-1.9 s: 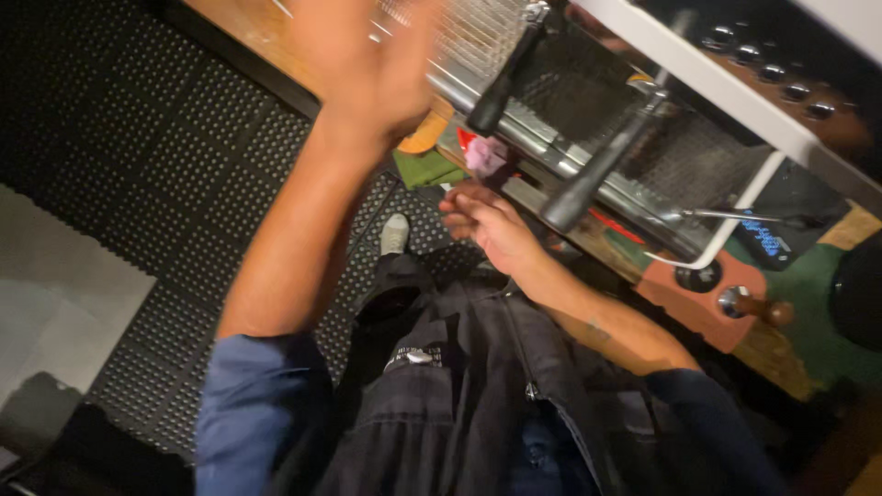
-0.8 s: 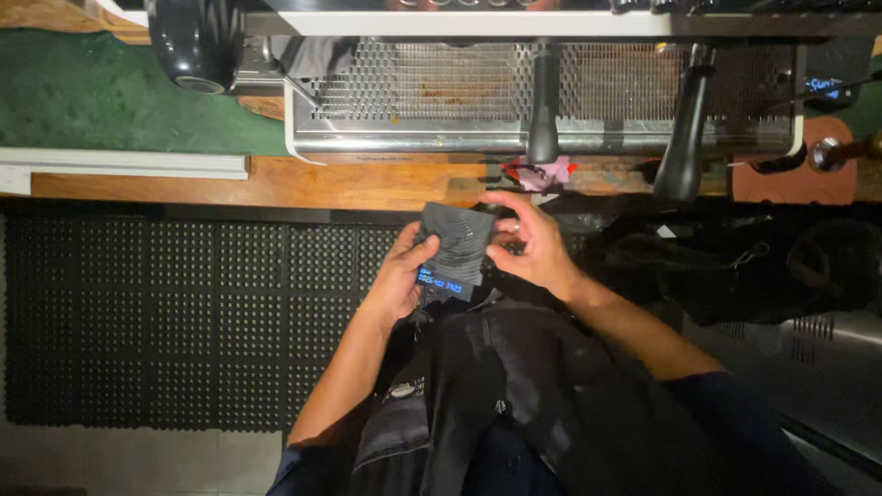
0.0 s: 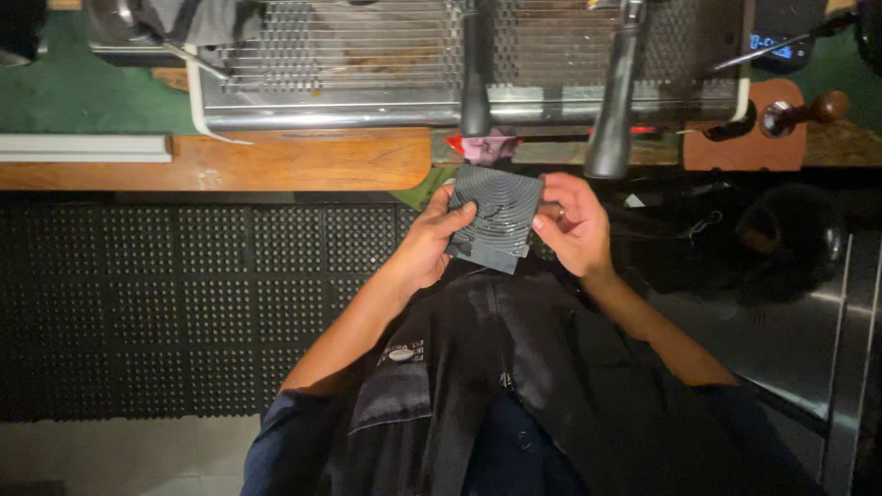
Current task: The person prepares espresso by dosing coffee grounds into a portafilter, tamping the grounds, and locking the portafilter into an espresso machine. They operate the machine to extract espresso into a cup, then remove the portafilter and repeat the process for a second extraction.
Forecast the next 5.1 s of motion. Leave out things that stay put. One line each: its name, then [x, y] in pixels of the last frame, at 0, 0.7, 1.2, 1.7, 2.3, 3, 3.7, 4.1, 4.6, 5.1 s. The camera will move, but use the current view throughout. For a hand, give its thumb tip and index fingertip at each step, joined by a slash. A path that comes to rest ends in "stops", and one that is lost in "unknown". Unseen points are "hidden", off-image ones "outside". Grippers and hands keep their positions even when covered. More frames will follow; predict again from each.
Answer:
small black scale with ribbed top: [493, 218] [568, 206] [570, 201] [690, 84] [561, 32] outside stops
left hand: [471, 204]/[475, 189] [545, 222]/[545, 199] [548, 212]/[552, 192] [468, 229]/[477, 209] [486, 239]/[487, 214] [517, 231]/[520, 207] [537, 220]/[541, 196] [538, 131]/[513, 69] [520, 118]/[481, 51] [518, 124]/[483, 61]
right hand: [537, 221]/[551, 182] [591, 225]/[605, 205] [598, 215]/[614, 185] [672, 111]/[710, 67] [580, 30]/[628, 4] [762, 130]/[759, 104] [816, 250]/outside [808, 244]/outside [621, 103]/outside [563, 60]/outside

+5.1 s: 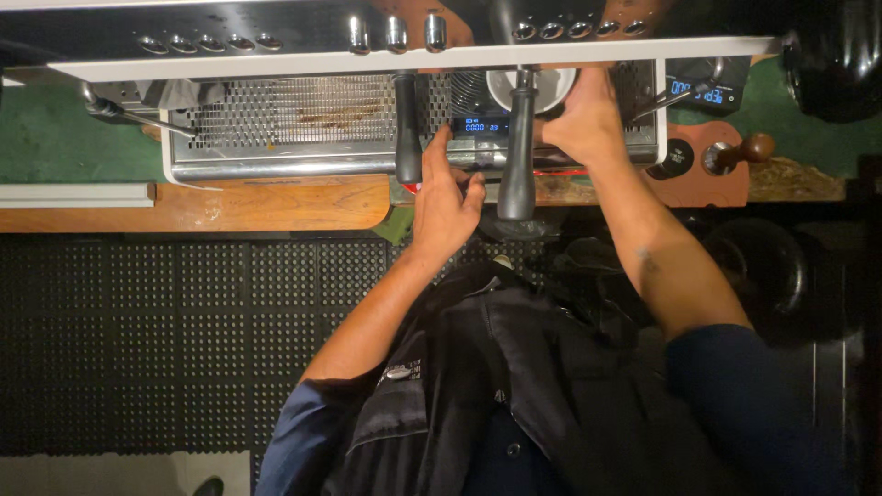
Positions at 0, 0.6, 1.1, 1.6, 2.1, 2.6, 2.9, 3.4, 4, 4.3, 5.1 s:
dark cup with white interior: [531, 85] [511, 77] [502, 93] stops
left hand: [477, 180]/[439, 126] [474, 178]/[436, 124] [449, 185]/[425, 128] [442, 189]/[423, 143] [439, 194]/[417, 153] [434, 194]/[412, 154] [434, 194]/[412, 154] [435, 193]/[412, 153] [436, 193]/[415, 151] [438, 192]/[417, 149] [439, 191]/[421, 146]
right hand: [516, 121]/[564, 54] [498, 122]/[549, 43] [519, 166]/[526, 122] [568, 155]/[581, 128] [606, 66]/outside [596, 85]/outside [587, 106]/outside [596, 104]/[652, 3] [597, 96]/[656, 0] [601, 87]/outside [606, 80]/outside

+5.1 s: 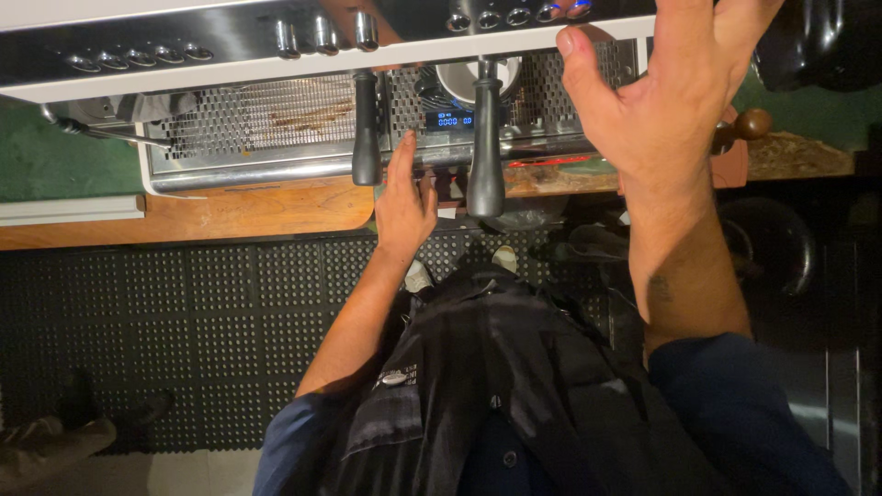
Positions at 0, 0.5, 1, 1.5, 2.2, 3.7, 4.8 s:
steel portafilter with black handle: [365, 125] [365, 125] [365, 125] [365, 125] [365, 125] [365, 125] [312, 237]
left hand: [428, 181]/[405, 136] [430, 180]/[406, 136] [430, 181]/[407, 137] [431, 180]/[408, 136] [432, 183]/[408, 137] [414, 177]/[396, 136] [360, 281]/[335, 257]
right hand: [586, 58]/outside [590, 60]/outside [591, 56]/outside [588, 55]/outside [588, 56]/outside [603, 67]/outside [356, 277]/[350, 257]

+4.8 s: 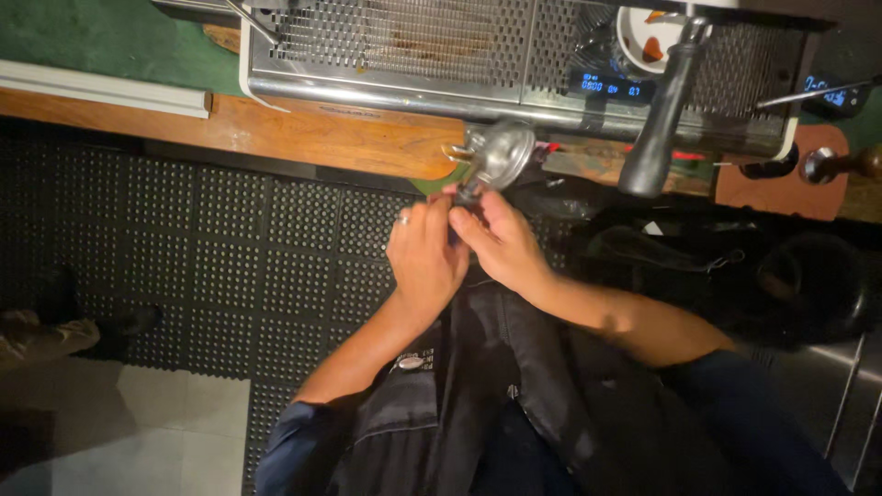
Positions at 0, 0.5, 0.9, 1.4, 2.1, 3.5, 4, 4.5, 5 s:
steel portafilter with black handle: [489, 168] [459, 184] [542, 227] outside outside outside outside outside outside
left hand: [462, 225]/[448, 195] [422, 252]/[417, 225] [470, 265]/[475, 241] [683, 192]/[711, 176] [771, 43]/[784, 36] [777, 37]/[797, 28] [787, 38]/[806, 29] [794, 40]/[810, 30] [737, 54]/[755, 35]
right hand: [457, 220]/[452, 198] [433, 210]/[430, 204] [554, 266]/[565, 238] outside outside unknown

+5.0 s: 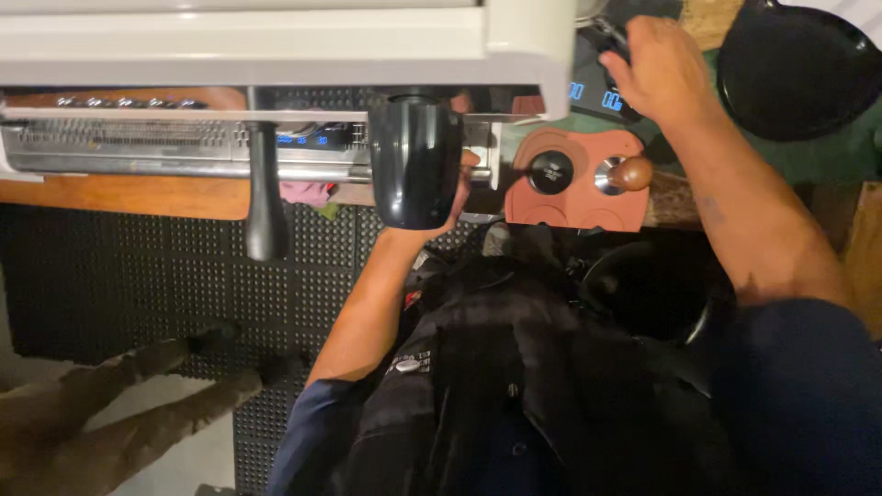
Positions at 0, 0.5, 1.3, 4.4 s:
steel portafilter with black handle: [601, 28] [863, 72] [873, 80] hidden
left hand: [457, 180]/[463, 165] [475, 177]/[483, 171] [475, 183]/[484, 178] [546, 218]/[556, 207]
right hand: [607, 62]/[635, 43] [816, 87]/[824, 84] outside outside

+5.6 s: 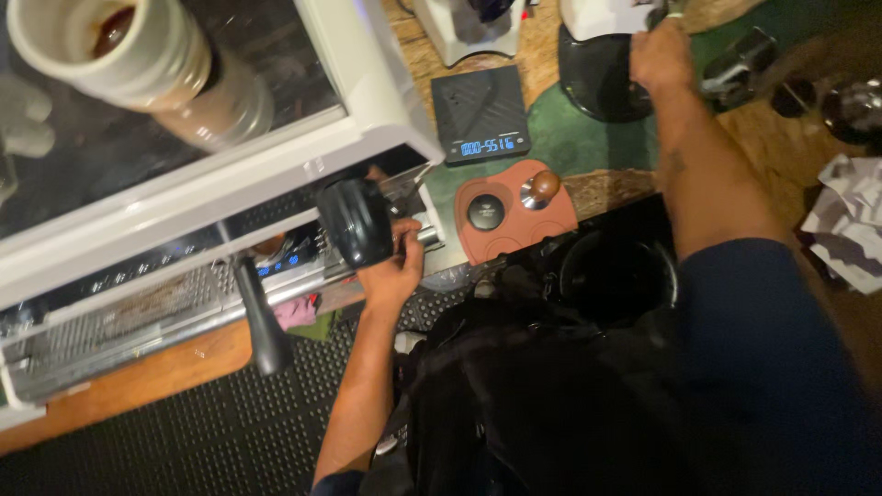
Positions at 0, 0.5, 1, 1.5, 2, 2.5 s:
steel portafilter with black handle: [657, 22] [658, 20] [659, 17] [660, 15] [648, 90] [640, 93]
left hand: [412, 234]/[415, 225] [409, 241]/[409, 234] [407, 240]/[412, 235] [415, 237]/[404, 244] [403, 232]/[406, 225] [400, 229]/[403, 222]
right hand: [640, 30]/[664, 29] [598, 56]/[619, 53] [592, 65]/[610, 65] [621, 51]/[638, 54] [638, 41]/[646, 56] [638, 36]/[643, 53]

